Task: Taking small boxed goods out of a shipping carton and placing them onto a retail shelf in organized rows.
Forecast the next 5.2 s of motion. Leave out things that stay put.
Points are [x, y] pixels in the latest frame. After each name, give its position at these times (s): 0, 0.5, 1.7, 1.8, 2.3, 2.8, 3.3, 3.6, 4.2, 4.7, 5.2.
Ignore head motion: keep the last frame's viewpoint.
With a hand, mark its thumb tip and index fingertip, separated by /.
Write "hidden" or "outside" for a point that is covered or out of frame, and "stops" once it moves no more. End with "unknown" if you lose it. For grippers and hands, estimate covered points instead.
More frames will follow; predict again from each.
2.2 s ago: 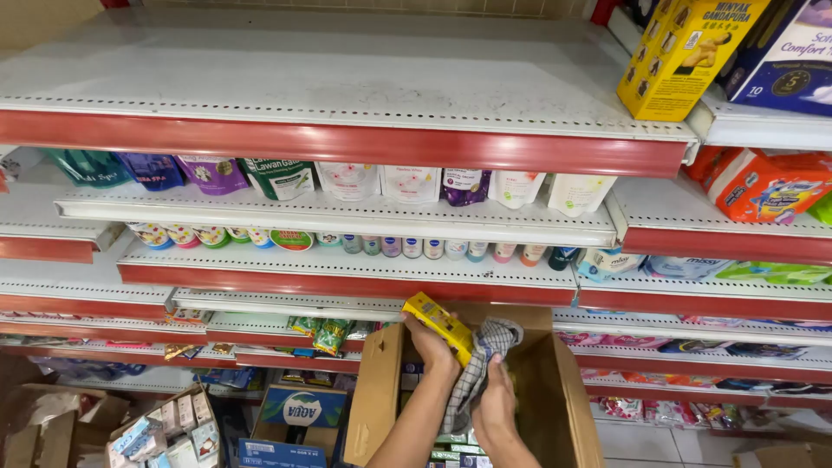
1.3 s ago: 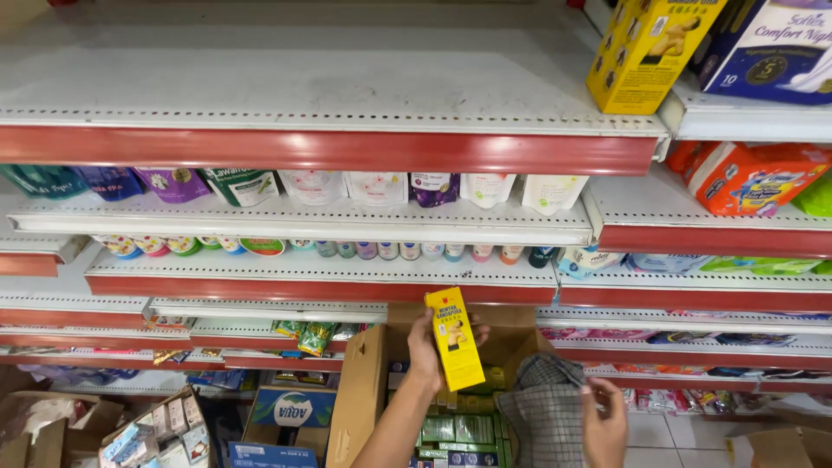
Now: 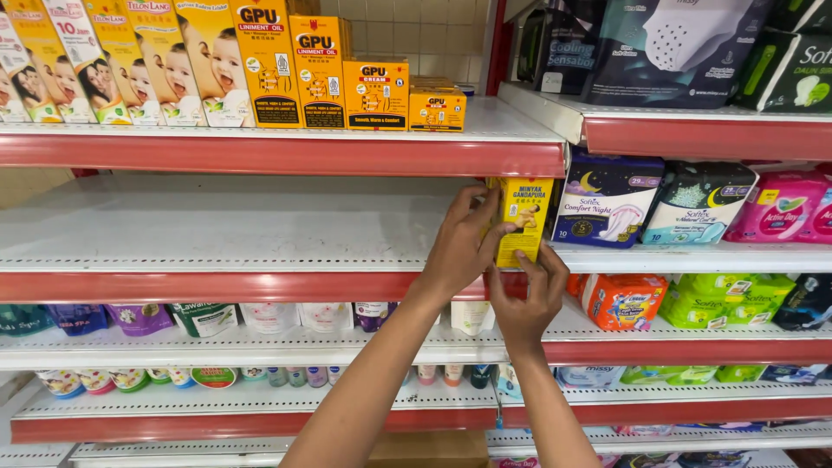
left hand: [511, 227]/[500, 186] [510, 258]/[485, 186] [511, 264]/[478, 205] [511, 264]/[479, 206] [511, 256]/[476, 205] [509, 253]/[479, 204] [496, 266]/[479, 216] [363, 453]/[361, 441] outside/[326, 454] outside [355, 451]/[390, 451]
right hand: [495, 267]/[520, 255] [498, 266]/[521, 256] [518, 269]/[528, 257] [518, 269]/[527, 256] [519, 268]/[526, 252] [520, 269]/[525, 249] [505, 331]/[515, 318] outside outside outside outside

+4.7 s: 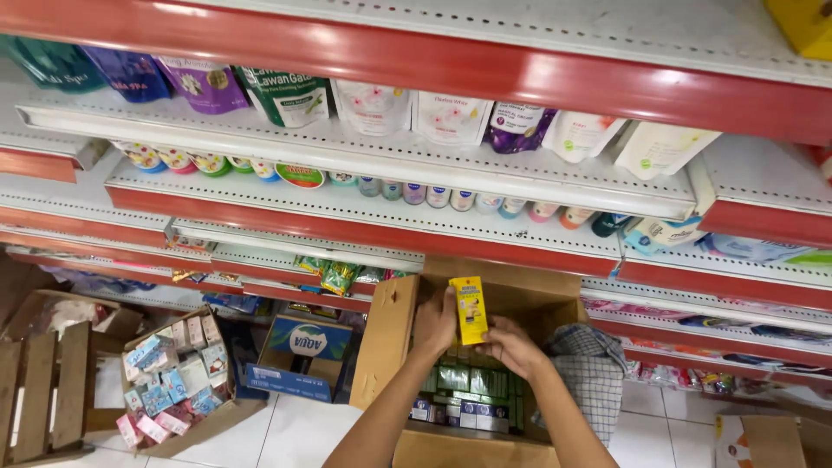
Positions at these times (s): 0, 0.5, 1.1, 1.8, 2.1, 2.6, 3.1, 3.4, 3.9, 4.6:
checkered grey cloth: [585, 377] [565, 377] [452, 308] [447, 338] [465, 342] [472, 374] [494, 366] [533, 300] [584, 297] [603, 370]
small yellow Minyak Gandapura box: [469, 309] [464, 301] [458, 288] [450, 273] [452, 280] [455, 291] [468, 301] [477, 318] [460, 286] [464, 284]
left hand: [453, 294]/[455, 292] [442, 278]/[478, 284] [443, 290]/[466, 286] [434, 269]/[461, 270] [466, 290]/[475, 280] [424, 267]/[469, 261] [437, 273]/[473, 270] [488, 296]/[494, 295] [425, 260]/[467, 255] [427, 266]/[454, 253]
right hand: [483, 332]/[473, 321] [583, 390]/[574, 348] [473, 325]/[470, 283] [486, 351]/[485, 306] [501, 349]/[491, 290] [517, 388]/[495, 346] [529, 359]/[517, 345] [564, 300]/[541, 286] [542, 317]/[518, 311] [605, 392]/[618, 360]

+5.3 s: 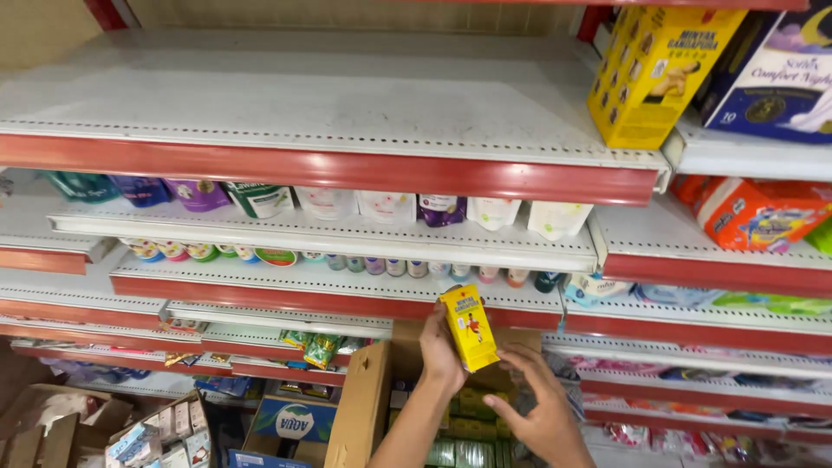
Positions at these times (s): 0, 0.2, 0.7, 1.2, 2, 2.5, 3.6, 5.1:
checkered grey cloth: [544, 393] [537, 390] [537, 390] [537, 390] [537, 390] [537, 390] [537, 390] [434, 407]
small yellow Minyak Gandapura box: [469, 328] [484, 296] [545, 100] [550, 92] [561, 86] [568, 106] stops
small yellow Minyak Gandapura box: hidden hidden hidden hidden hidden [440, 368] [431, 407] [436, 368]
left hand: [439, 306]/[461, 293] [454, 270]/[477, 258] [527, 123]/[517, 79] [537, 119]/[525, 75] [548, 116]/[531, 78] [451, 297]/[449, 289] [402, 388]/[397, 359] [390, 356]/[433, 339]
right hand: [489, 398]/[496, 349] [483, 350]/[500, 319] [577, 170]/[599, 153] [610, 144]/[632, 123] [612, 139]/[627, 120] [522, 303]/[524, 304] [447, 421]/[446, 419] [454, 451]/[432, 418]

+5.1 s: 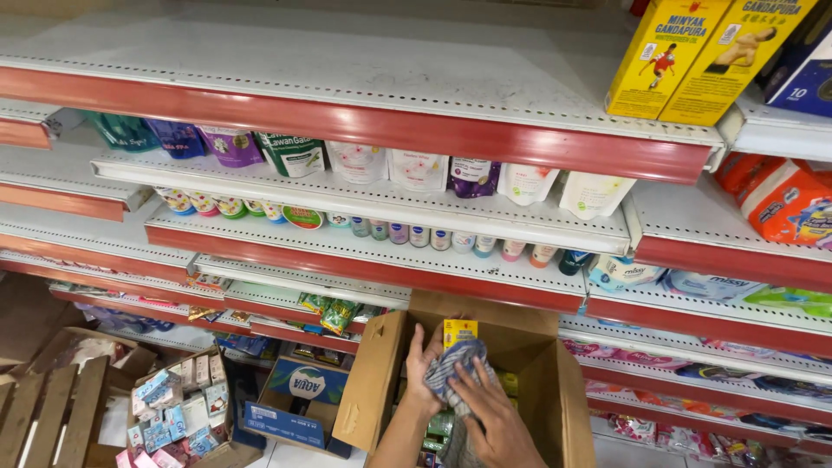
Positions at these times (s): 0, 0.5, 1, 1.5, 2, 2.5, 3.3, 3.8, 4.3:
checkered grey cloth: [455, 374] [467, 372] [474, 370] [458, 388] [455, 403] [481, 376] [468, 406] [543, 408] hidden
small yellow Minyak Gandapura box: [460, 338] [452, 349] [449, 334] [446, 318] [444, 329] [455, 366] [430, 323] [460, 326] [543, 244]
left hand: [413, 322]/[457, 311] [447, 329]/[451, 313] [456, 330]/[472, 319] [429, 309]/[461, 297] [422, 306]/[453, 296] [475, 353]/[474, 336] [408, 307]/[415, 299] [430, 305]/[459, 294] [514, 216]/[526, 209]
right hand: [470, 421]/[451, 387] [486, 342]/[475, 323] [485, 338]/[474, 311] [463, 398]/[467, 358] [479, 391]/[466, 380] [495, 349]/[483, 352] [518, 381]/[492, 374] [527, 400]/[571, 377] [509, 293]/[547, 265]

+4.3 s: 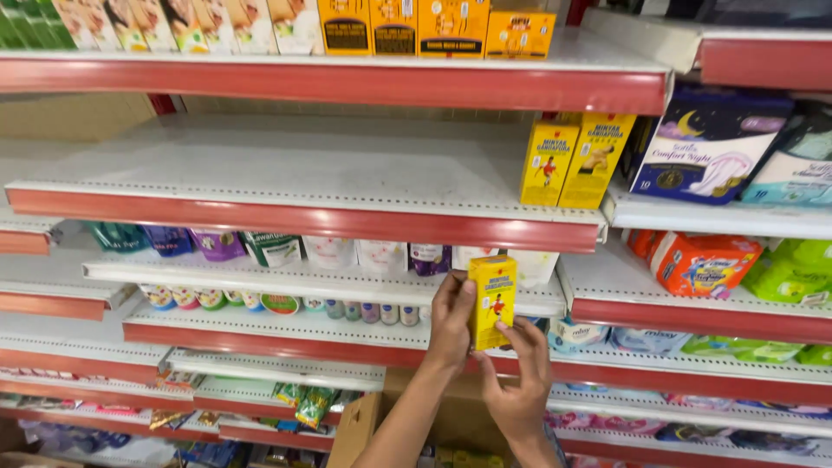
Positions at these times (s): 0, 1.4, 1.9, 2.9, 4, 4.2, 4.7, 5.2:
small yellow Minyak Gandapura box: [493, 303] [539, 170] [541, 168] [538, 160] hidden hidden hidden [540, 181]
small yellow Minyak Gandapura box: hidden hidden hidden hidden [416, 467] [415, 459] [417, 419] [427, 424]
left hand: [473, 284]/[484, 278] [530, 203]/[507, 164] [531, 200]/[514, 171] [518, 198]/[514, 173] [392, 445]/[387, 417] [392, 436]/[386, 411] [398, 414]/[390, 392] [406, 412]/[431, 404]
right hand: [478, 353]/[504, 324] [519, 236]/[541, 213] [514, 238]/[544, 207] [509, 234]/[540, 202] outside outside [422, 454]/[420, 433] outside/[530, 422]

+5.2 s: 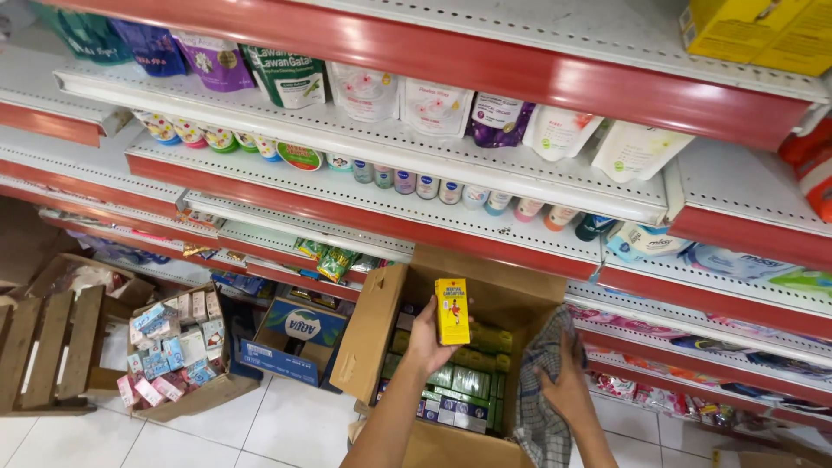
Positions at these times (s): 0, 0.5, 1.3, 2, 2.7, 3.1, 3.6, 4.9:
checkered grey cloth: [546, 387] [483, 310] [476, 336] [468, 367] [505, 356] [501, 321] [450, 363] hidden
small yellow Minyak Gandapura box: [452, 311] [453, 308] [453, 305] [438, 312] [444, 323] [450, 304] [421, 268] [658, 124]
left hand: [432, 296]/[458, 292] [455, 303]/[478, 301] [435, 290]/[454, 284] [425, 291]/[455, 289] [435, 304]/[453, 292] [441, 284]/[460, 284] [389, 262]/[422, 255] [644, 159]/[650, 73]
right hand: [540, 369]/[565, 326] [467, 335]/[463, 300] [480, 352]/[475, 327] [492, 356]/[477, 337] [532, 311]/[513, 308] [538, 294]/[516, 283] [495, 348]/[479, 329] [641, 195]/[686, 152]

